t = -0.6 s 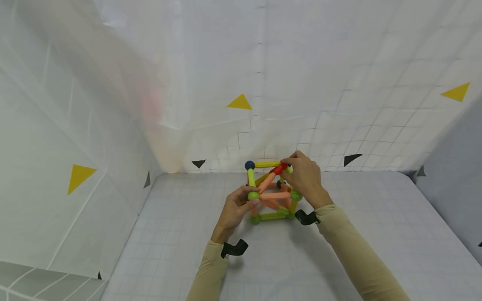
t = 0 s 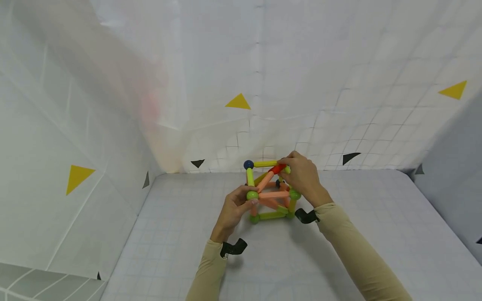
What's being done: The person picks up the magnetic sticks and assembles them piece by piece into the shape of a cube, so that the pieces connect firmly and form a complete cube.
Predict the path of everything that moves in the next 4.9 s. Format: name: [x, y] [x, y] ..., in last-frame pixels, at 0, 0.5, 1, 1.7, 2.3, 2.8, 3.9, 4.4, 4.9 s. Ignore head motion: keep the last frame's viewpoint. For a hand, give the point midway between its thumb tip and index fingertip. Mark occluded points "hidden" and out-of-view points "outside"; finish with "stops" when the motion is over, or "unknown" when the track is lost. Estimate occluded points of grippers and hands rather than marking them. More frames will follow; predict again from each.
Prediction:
left hand: [263, 195] [262, 195] [262, 195] [262, 195] [262, 194] [263, 195] [259, 189] [261, 209] [265, 214]
right hand: [283, 169] [282, 169] [282, 168] [277, 173] [276, 176] [276, 177] [302, 187] [304, 191] [310, 197]

